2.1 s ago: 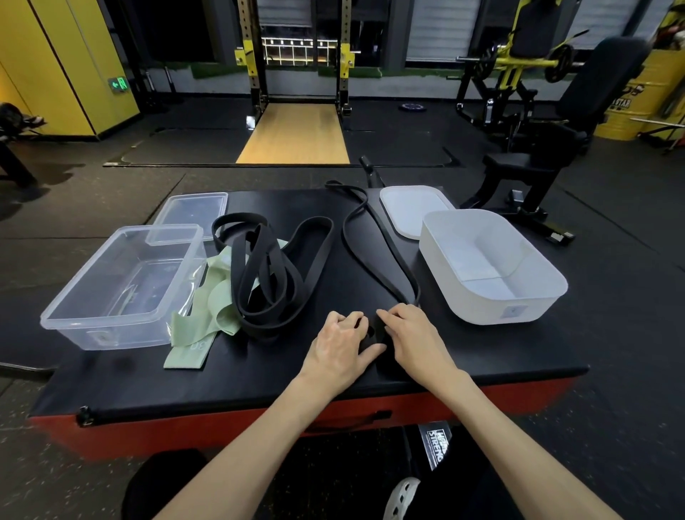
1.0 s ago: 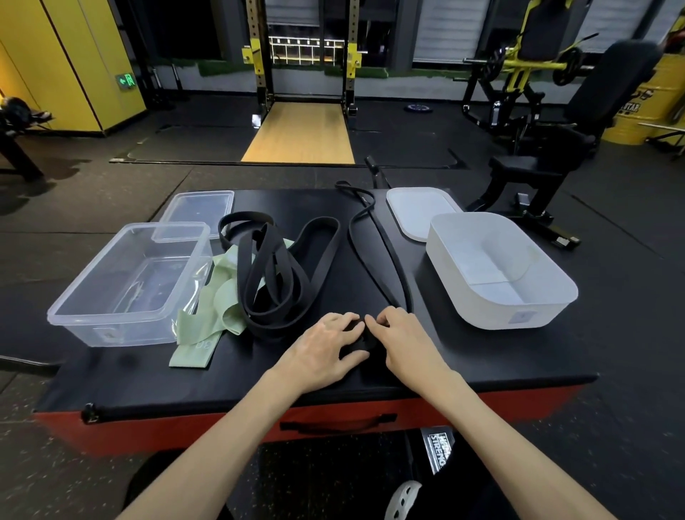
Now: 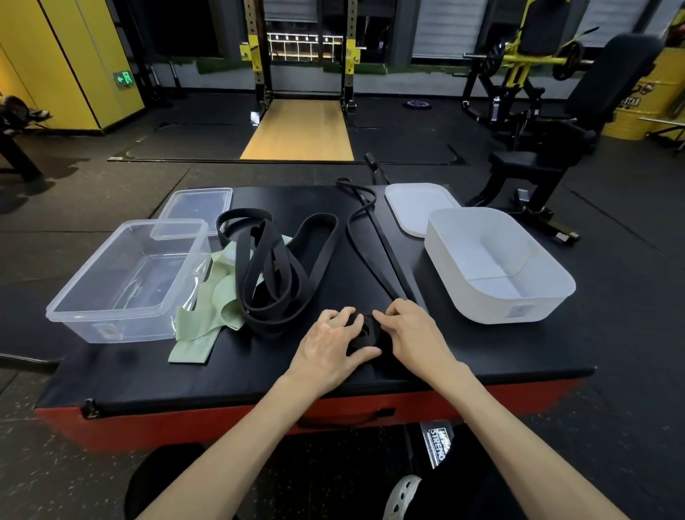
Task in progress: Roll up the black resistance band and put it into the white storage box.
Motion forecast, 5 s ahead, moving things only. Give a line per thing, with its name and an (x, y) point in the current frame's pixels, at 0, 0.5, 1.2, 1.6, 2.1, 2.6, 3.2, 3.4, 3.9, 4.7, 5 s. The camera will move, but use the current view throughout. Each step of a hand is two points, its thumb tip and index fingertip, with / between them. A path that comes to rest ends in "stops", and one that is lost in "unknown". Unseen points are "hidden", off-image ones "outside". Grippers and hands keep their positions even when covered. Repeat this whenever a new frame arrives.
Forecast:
left hand: (378, 344)/(362, 308) (376, 339)/(364, 307) (367, 347)/(373, 310) (374, 339)/(364, 308) (375, 336)/(361, 307) (378, 334)/(358, 305) (375, 345)/(367, 299) (370, 342)/(374, 306) (380, 332)/(363, 304) (373, 341)/(381, 305) (379, 342)/(378, 309)
right hand: (388, 330)/(375, 316) (388, 334)/(376, 320) (380, 329)/(371, 315) (392, 334)/(377, 310) (389, 328)/(386, 318) (393, 329)/(383, 320) (395, 340)/(377, 316) (396, 338)/(375, 316) (395, 330)/(390, 316) (398, 334)/(386, 315) (399, 333)/(384, 310)

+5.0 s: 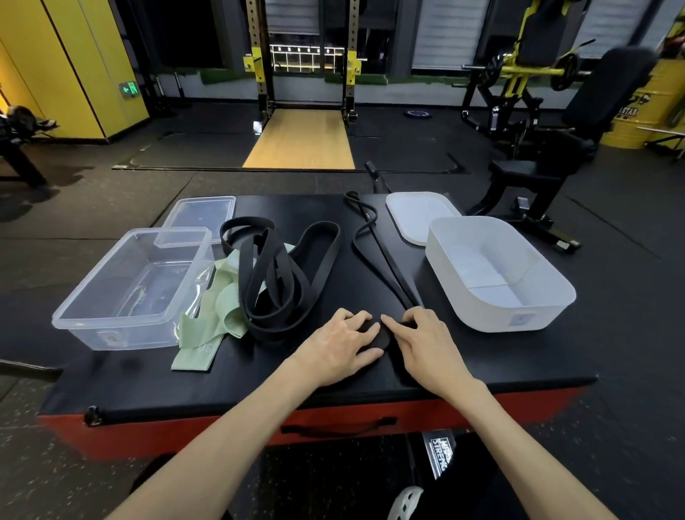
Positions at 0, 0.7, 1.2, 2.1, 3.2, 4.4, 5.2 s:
left hand: (381, 349)/(380, 317) (384, 343)/(369, 324) (391, 344)/(375, 309) (389, 344)/(374, 314) (380, 351)/(375, 314) (383, 339)/(373, 305) (381, 338)/(359, 306)
right hand: (401, 341)/(386, 318) (399, 339)/(390, 324) (402, 344)/(383, 326) (401, 340)/(395, 327) (406, 341)/(391, 324) (395, 344)/(399, 334) (391, 342)/(386, 327)

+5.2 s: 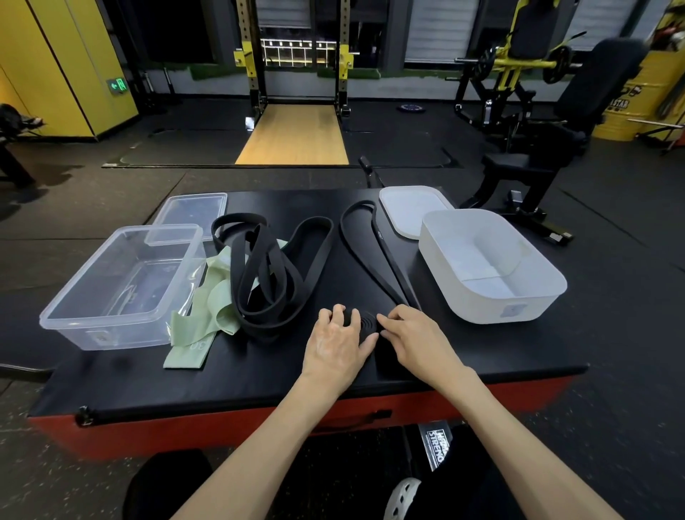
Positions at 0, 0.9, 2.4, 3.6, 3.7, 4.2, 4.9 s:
left hand: (375, 332)/(352, 301) (368, 344)/(375, 312) (369, 345)/(373, 309) (375, 326)/(360, 295) (374, 325)/(358, 295) (376, 326)/(358, 296) (365, 341)/(370, 306)
right hand: (385, 336)/(379, 321) (391, 334)/(378, 314) (398, 341)/(384, 321) (396, 340)/(382, 316) (391, 336)/(383, 321) (390, 331)/(387, 321) (391, 340)/(375, 319)

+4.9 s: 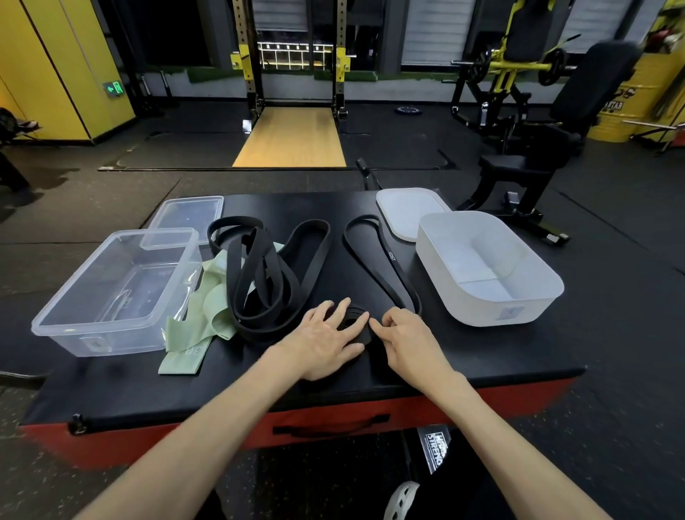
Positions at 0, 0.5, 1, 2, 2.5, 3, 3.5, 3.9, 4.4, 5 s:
left hand: (362, 345)/(367, 309) (364, 342)/(368, 306) (358, 347)/(376, 323) (361, 347)/(368, 309) (369, 341)/(374, 309) (372, 341)/(370, 306) (376, 335)/(364, 302) (376, 335)/(361, 303) (363, 349)/(378, 314) (369, 345)/(372, 312)
right hand: (388, 343)/(372, 323) (389, 336)/(383, 319) (393, 343)/(390, 337) (395, 347)/(385, 330) (402, 349)/(387, 321) (396, 337)/(391, 330) (395, 344)/(388, 324) (393, 347)/(386, 329) (396, 351)/(379, 325) (395, 340)/(392, 327)

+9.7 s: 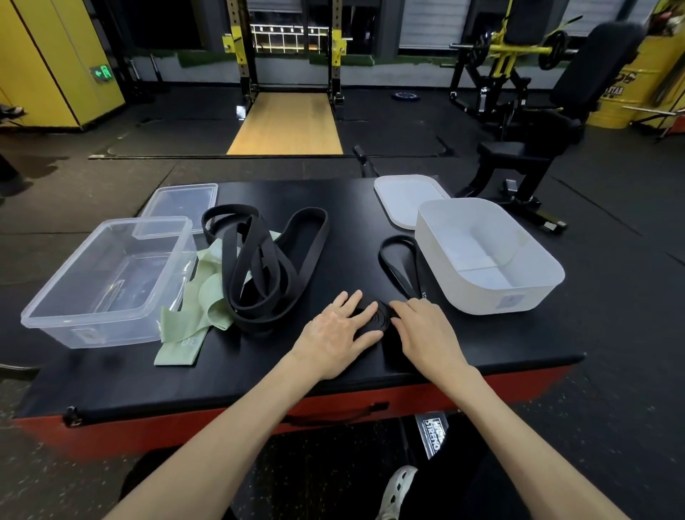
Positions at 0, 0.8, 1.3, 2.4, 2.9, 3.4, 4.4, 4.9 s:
thin black resistance band: (407, 291) (404, 289) (385, 307) (384, 314) (385, 317) (382, 309) (367, 310) (366, 314)
left hand: (379, 330)/(376, 296) (381, 330)/(364, 293) (381, 330)/(364, 294) (384, 329)/(363, 295) (374, 341)/(378, 300) (368, 332)/(359, 294) (356, 333)/(341, 297) (363, 326)/(337, 295)
right hand: (399, 328)/(395, 311) (391, 313)/(393, 310) (401, 307)/(391, 302) (392, 318)/(377, 309) (396, 321)/(377, 306) (410, 317)/(393, 305) (385, 307)/(376, 306) (379, 322)/(373, 316)

